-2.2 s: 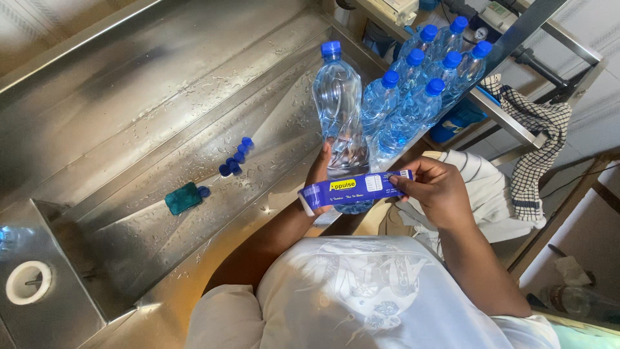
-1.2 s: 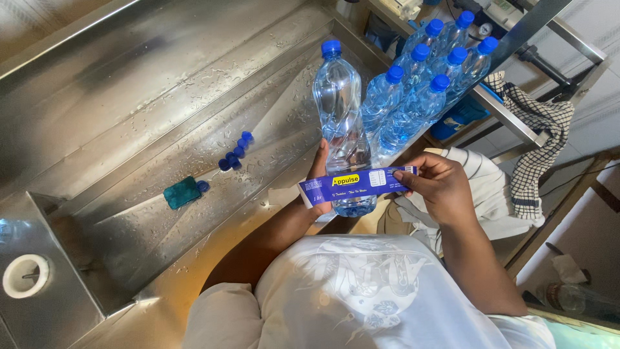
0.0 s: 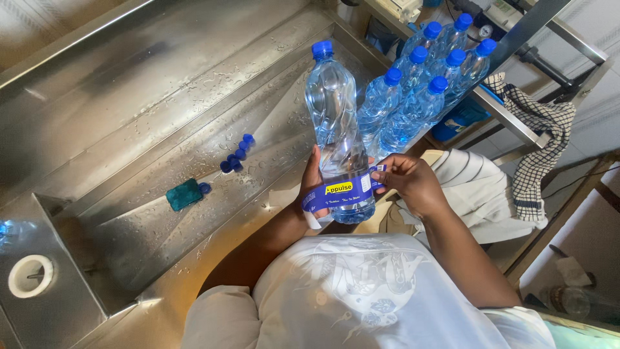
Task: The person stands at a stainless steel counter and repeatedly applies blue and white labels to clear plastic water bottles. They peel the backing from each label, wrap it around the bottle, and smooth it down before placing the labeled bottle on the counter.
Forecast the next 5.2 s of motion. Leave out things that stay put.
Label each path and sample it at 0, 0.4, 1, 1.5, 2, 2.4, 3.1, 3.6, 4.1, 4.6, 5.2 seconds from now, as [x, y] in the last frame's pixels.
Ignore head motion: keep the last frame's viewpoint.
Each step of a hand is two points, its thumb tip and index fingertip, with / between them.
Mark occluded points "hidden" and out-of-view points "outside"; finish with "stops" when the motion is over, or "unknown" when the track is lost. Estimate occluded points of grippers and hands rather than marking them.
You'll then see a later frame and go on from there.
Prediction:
clear water bottle with blue cap: [337, 130] [330, 125] [376, 140] [392, 109] [351, 142] [331, 144] [144, 193] outside outside outside outside
blue Appulse label: [342, 192] [338, 189] [355, 197] [319, 145] [315, 193] [318, 199] [213, 196] outside outside outside outside
left hand: [315, 157]/[360, 155] [309, 150]/[359, 145] [312, 131]/[336, 133] [357, 183]/[344, 145] [286, 162]/[326, 140] [310, 147]/[342, 172] [213, 176]/[174, 174] outside outside outside outside
right hand: [372, 180]/[375, 178] [377, 179]/[377, 161] [379, 124]/[385, 109] [397, 98]/[416, 83] [353, 133]/[354, 101] [349, 129]/[309, 112] [254, 192]/[242, 128] [272, 158]/[265, 121] [275, 156]/[265, 127] [275, 160]/[267, 132] [318, 154]/[312, 137]

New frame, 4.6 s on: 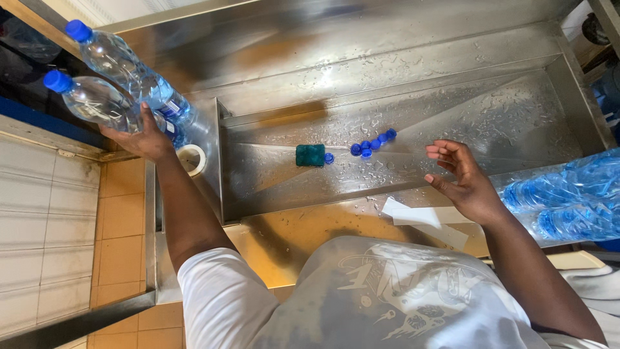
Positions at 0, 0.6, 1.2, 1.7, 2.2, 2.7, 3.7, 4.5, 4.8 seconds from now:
blue Appulse label: [168, 130] [177, 148] stops
blue Appulse label: hidden hidden hidden outside outside outside [611, 251] [537, 260] [527, 247]
left hand: [134, 84]/[74, 109] [211, 110]/[161, 130] [607, 324]/[606, 317] outside outside outside outside [558, 226]/[556, 216] [562, 234]/[565, 227]
right hand: [429, 182]/[436, 150] [479, 201]/[484, 180] outside outside outside outside outside [583, 225]/[582, 213] [581, 224]/[566, 221]

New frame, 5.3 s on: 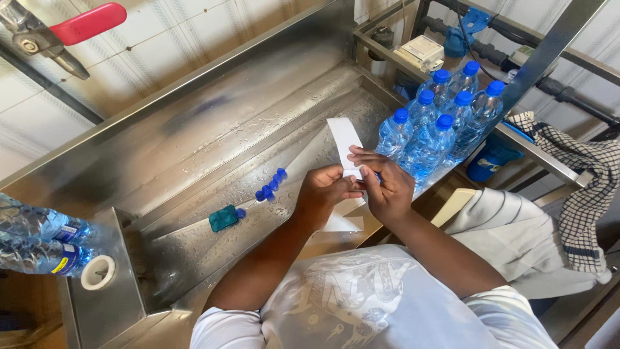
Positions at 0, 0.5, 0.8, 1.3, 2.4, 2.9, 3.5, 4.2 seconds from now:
clear water bottle with blue cap: [391, 140] [391, 140] [391, 140] [391, 140] [391, 140] [385, 149] [332, 136] [324, 157]
blue Appulse label: [346, 148] [304, 172] [332, 182] [295, 189] [449, 219] [476, 239] [394, 219] [366, 223]
white label backing strip: hidden hidden [349, 172] [339, 205] [361, 195] [361, 195] hidden hidden
left hand: [358, 180]/[362, 185] [351, 183]/[349, 200] [341, 201]/[324, 215] [268, 176]/[278, 170] [386, 177]/[364, 155] [394, 178]/[382, 149] [319, 153]/[347, 150] [307, 162]/[329, 152]
right hand: [365, 168]/[358, 171] [358, 180]/[350, 178] [358, 172]/[356, 180] [358, 197]/[356, 204] [482, 229]/[484, 230] [510, 250]/[512, 247] [443, 218]/[442, 215] [405, 213]/[402, 211]

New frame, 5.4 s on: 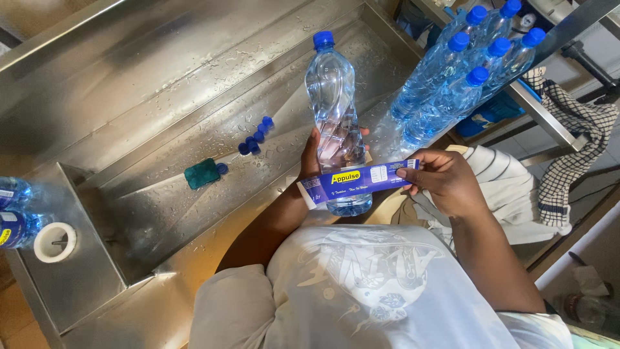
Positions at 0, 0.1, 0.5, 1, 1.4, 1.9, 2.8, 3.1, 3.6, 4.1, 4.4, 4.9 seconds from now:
clear water bottle with blue cap: [12, 230] [12, 230] [12, 230] [12, 230] [12, 230] [12, 230] [12, 230] [12, 230] [12, 230] outside outside outside
clear water bottle with blue cap: [336, 123] [336, 123] [334, 122] [328, 125] [326, 121] [370, 122] [213, 185] [170, 199] outside outside outside outside
blue Appulse label: [10, 230] [10, 230] [10, 230] [10, 230] [10, 230] [10, 230] [10, 230] [10, 230] [10, 230] outside outside outside
blue Appulse label: [356, 181] [355, 181] [352, 181] [334, 184] [362, 183] [392, 196] [245, 223] [213, 232] [140, 220] [63, 208] [15, 200] [16, 187]
left hand: [311, 133]/[353, 128] [312, 135]/[353, 129] [309, 130]/[355, 123] [302, 131]/[350, 123] [314, 135]/[323, 104] [368, 152]/[357, 107] [216, 192]/[179, 151] [183, 210]/[126, 175] outside outside outside outside
right hand: [401, 178]/[404, 180] [400, 178]/[404, 179] [393, 174]/[396, 174] [365, 172]/[367, 172] [378, 168]/[361, 156] [379, 122]/[352, 125] [230, 183]/[221, 193] [191, 185]/[188, 184] [31, 241]/[7, 187] outside outside [103, 222]/[59, 174]

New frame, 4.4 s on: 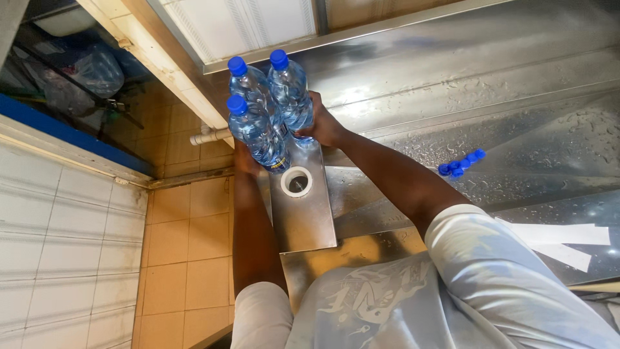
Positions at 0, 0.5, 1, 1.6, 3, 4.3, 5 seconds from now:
clear water bottle with blue cap: [258, 137] [253, 135] hidden hidden [280, 149] stops
left hand: [227, 113]/[256, 106] [196, 135]/[191, 116] [557, 200]/[562, 164] outside outside outside outside
right hand: [283, 139]/[292, 89] [352, 180]/[348, 131] outside outside outside outside outside

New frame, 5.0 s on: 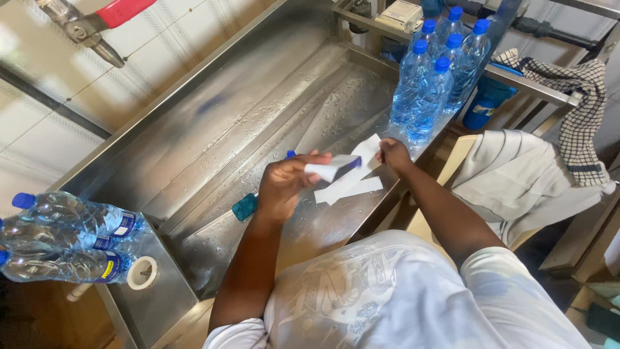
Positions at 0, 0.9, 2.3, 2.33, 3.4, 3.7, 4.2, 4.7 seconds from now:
clear water bottle with blue cap: [430, 102] [430, 102] [326, 138] [320, 140] [288, 166] [290, 166] [282, 169] [266, 174]
blue Appulse label: [334, 169] [404, 158] [366, 197] [359, 199] [316, 210] [318, 209] [306, 215] [308, 217]
left hand: [324, 177]/[322, 177] [411, 120]/[409, 127] [311, 145]/[344, 141] [304, 148]/[338, 144] [274, 173]/[313, 170] [274, 173]/[314, 168] [263, 179]/[304, 166] [253, 190]/[292, 165]
right hand: [373, 138]/[369, 143] [423, 149]/[425, 142] [400, 185]/[402, 184] [393, 186]/[396, 186] [345, 193]/[352, 196] [346, 192]/[353, 194] [335, 193]/[337, 192] [333, 173]/[324, 174]

